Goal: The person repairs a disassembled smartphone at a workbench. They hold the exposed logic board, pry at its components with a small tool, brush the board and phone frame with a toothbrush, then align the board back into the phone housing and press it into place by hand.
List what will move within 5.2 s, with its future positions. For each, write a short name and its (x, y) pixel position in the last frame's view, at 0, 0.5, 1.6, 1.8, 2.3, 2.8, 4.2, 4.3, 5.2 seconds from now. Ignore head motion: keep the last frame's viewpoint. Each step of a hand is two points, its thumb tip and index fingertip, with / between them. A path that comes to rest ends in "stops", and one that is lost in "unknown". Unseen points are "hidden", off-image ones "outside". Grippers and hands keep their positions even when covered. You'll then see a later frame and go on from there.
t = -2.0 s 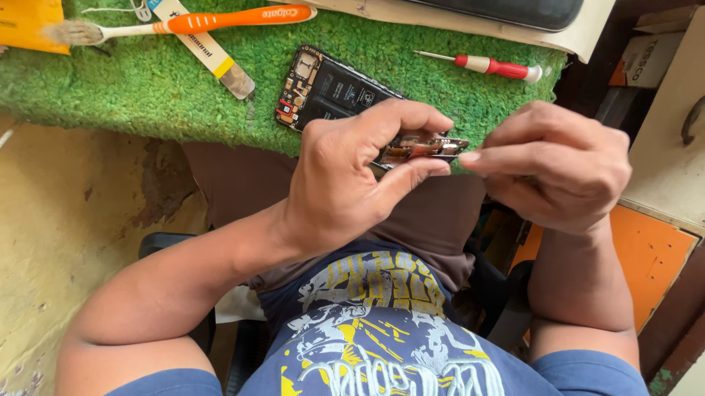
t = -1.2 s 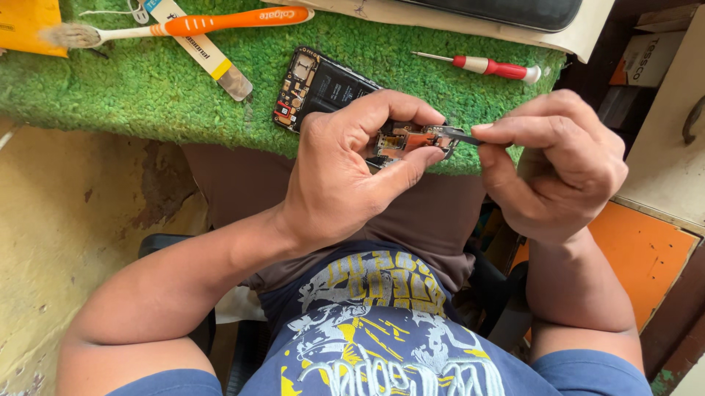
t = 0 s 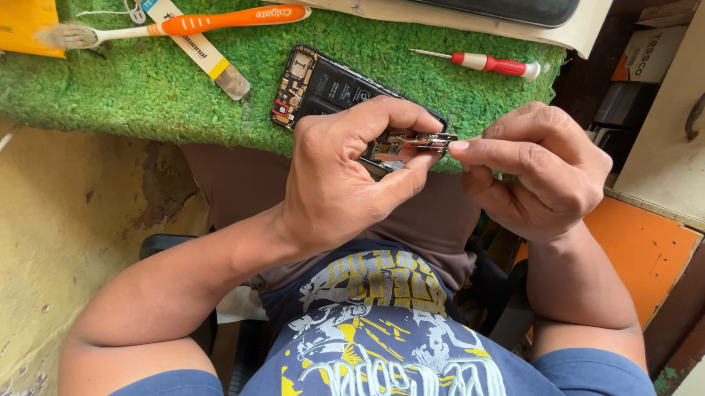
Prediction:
phone logic board with copper foil: (414, 146) (392, 157) (351, 143) (348, 144) (344, 139) (341, 140) (343, 139) (350, 140) (345, 136)
thin metal pry tool: (453, 148) hidden hidden hidden (387, 140) (373, 144) (393, 140) (388, 133) (364, 137)
left hand: (429, 154)/(429, 123) (401, 165)/(403, 137) (364, 149)/(365, 119) (359, 151)/(360, 122) (359, 146)/(356, 116) (351, 148)/(351, 122) (338, 148)/(329, 126) (339, 153)/(334, 123) (336, 147)/(335, 124)
right hand: (467, 146)/(463, 139) (428, 161)/(416, 154) (391, 150)/(374, 143) (393, 150)/(375, 141) (401, 141)/(400, 129) (388, 145)/(381, 135) (400, 128)/(400, 128) (400, 131)/(400, 129) (376, 136)/(379, 129)

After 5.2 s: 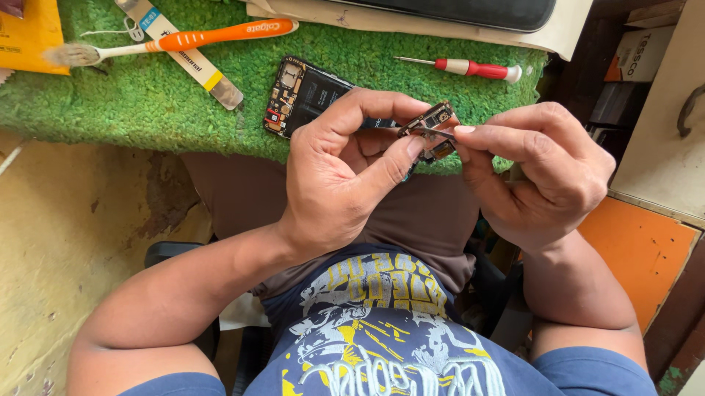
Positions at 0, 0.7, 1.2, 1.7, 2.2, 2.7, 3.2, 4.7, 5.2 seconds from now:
thin metal pry tool: (447, 135) (457, 137) (453, 140) (443, 140) (445, 141) (515, 129) (444, 136) (436, 134) (435, 136)
left hand: (417, 147)/(418, 117) (416, 145)/(421, 117) (418, 143)/(420, 117) (420, 147)/(416, 117) (410, 141)/(401, 108) (417, 135)/(415, 105) (413, 139)/(418, 116) (416, 144)/(419, 121) (415, 144)/(418, 124)
right hand: (460, 133)/(473, 124) (469, 137)/(485, 128) (469, 138)/(480, 132) (460, 144)/(469, 136) (458, 148)/(465, 138) (514, 141)/(527, 113) (449, 143)/(465, 129) (444, 140)/(456, 131) (444, 140)/(458, 132)

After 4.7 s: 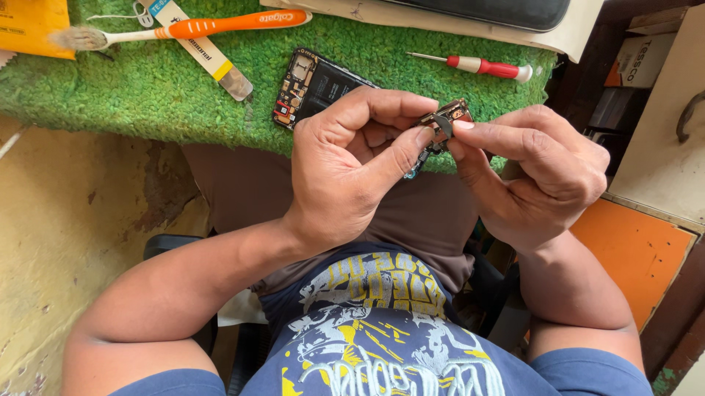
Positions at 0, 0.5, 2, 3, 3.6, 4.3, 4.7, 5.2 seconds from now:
phone logic board with copper foil: (441, 131) (441, 133) (417, 149) (396, 158) (388, 162) (391, 159) (390, 156) (388, 162)
thin metal pry tool: (445, 126) (445, 129) (421, 150) (403, 160) (399, 162) (429, 155) (416, 156) (428, 156)
left hand: (425, 138)/(427, 114) (424, 138)/(426, 117) (401, 152)/(403, 135) (383, 160)/(384, 146) (376, 164)/(377, 151) (381, 159)/(382, 144) (382, 165)/(383, 150) (377, 164)/(381, 145)
right hand: (453, 132)/(466, 123) (453, 133)/(468, 124) (435, 159)/(437, 147) (418, 163)/(415, 154) (412, 165)/(413, 157) (435, 158)/(420, 158) (394, 162)/(397, 155) (407, 156)/(413, 158)

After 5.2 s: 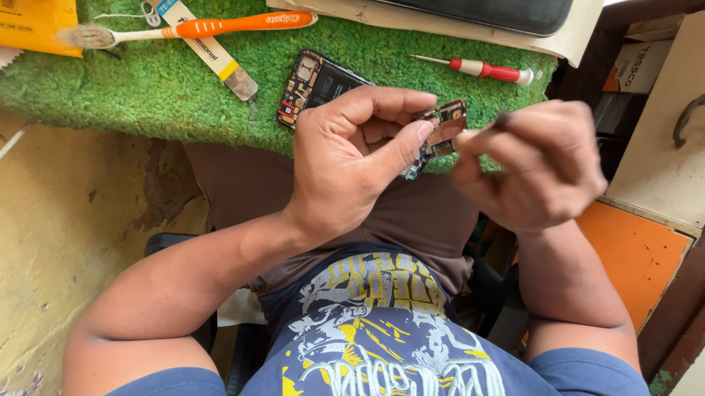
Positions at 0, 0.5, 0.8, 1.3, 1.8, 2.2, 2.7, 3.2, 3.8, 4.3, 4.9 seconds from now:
phone logic board with copper foil: (438, 131) (436, 128) (438, 129) (444, 148) (433, 133) (429, 136) (426, 130) (430, 137) (430, 142) (429, 144) (422, 141)
thin metal pry tool: (501, 121) (547, 57) (521, 77) (515, 91) (509, 103) (467, 133) (461, 144) (456, 160) (451, 166) stops
left hand: (421, 134)/(429, 106) (417, 124)/(422, 91) (416, 125)/(417, 99) (431, 189)/(446, 106) (426, 172)/(427, 107) (423, 172)/(432, 107) (414, 155)/(437, 88) (407, 145)/(442, 89) (411, 151)/(446, 98) (413, 154)/(447, 100) (406, 153)/(440, 97)
right hand: (465, 123)/(479, 125) (533, 99)/(526, 84) (490, 121)/(508, 102) (477, 146)/(478, 154) (505, 107)/(506, 105) (480, 133)/(481, 133) (471, 149)/(472, 143) (467, 163)/(466, 164) (462, 165)/(460, 167) (461, 167)/(461, 170) (458, 161)/(458, 164)

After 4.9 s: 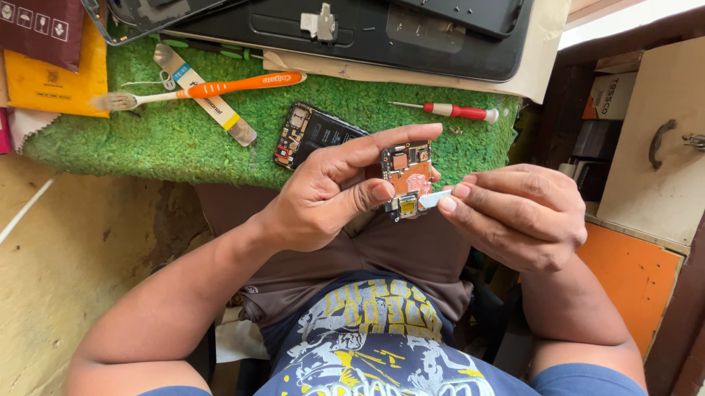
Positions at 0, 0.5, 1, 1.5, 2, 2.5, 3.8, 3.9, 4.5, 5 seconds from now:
phone logic board with copper foil: (407, 179) (402, 177) (407, 184) (407, 182) (409, 180) (409, 178) (407, 173) (405, 170) (396, 151) (400, 157)
thin metal pry tool: (437, 198) (436, 196) (438, 186) (435, 196) (432, 189) (429, 185) (430, 176) (429, 174) (523, 100) (506, 111)
left hand: (390, 192)/(422, 136) (383, 187)/(416, 131) (389, 192)/(425, 139) (390, 192)/(423, 138) (393, 190)/(425, 136) (395, 187)/(424, 135) (392, 189)/(423, 125) (392, 185)/(419, 121) (383, 172)/(396, 98) (386, 179)/(404, 106)
right hand: (446, 195)/(444, 198) (442, 193)/(441, 196) (444, 194)/(445, 194) (443, 200)/(440, 198) (440, 195)/(438, 195) (442, 190)/(435, 190) (443, 182)/(433, 182) (443, 182)/(434, 180) (535, 106)/(535, 105) (516, 115)/(518, 102)

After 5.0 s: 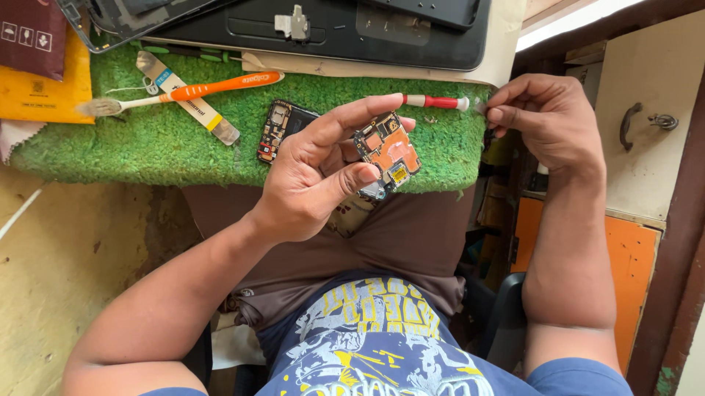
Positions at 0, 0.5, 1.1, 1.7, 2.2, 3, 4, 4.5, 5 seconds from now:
phone logic board with copper foil: (387, 154) (390, 149) (399, 159) (399, 160) (399, 162) (393, 151) (397, 161) (400, 173) (399, 178)
thin metal pry tool: (484, 109) (509, 96) (433, 148) (424, 153) (419, 166) (491, 98) (425, 155) (412, 169) (412, 177)
left hand: (375, 175)/(387, 108) (379, 170)/(389, 103) (388, 183)/(397, 117) (389, 184)/(402, 118) (390, 184)/(404, 118) (385, 173)/(394, 107) (385, 179)/(407, 119) (387, 178)/(421, 127) (388, 183)/(420, 136)
right hand: (493, 112)/(494, 100) (524, 92)/(524, 84) (453, 149)/(451, 140) (442, 152)/(442, 146) (443, 164)/(438, 156) (505, 102)/(506, 97) (439, 153)/(439, 140) (434, 157)/(432, 153) (432, 164)/(431, 161)

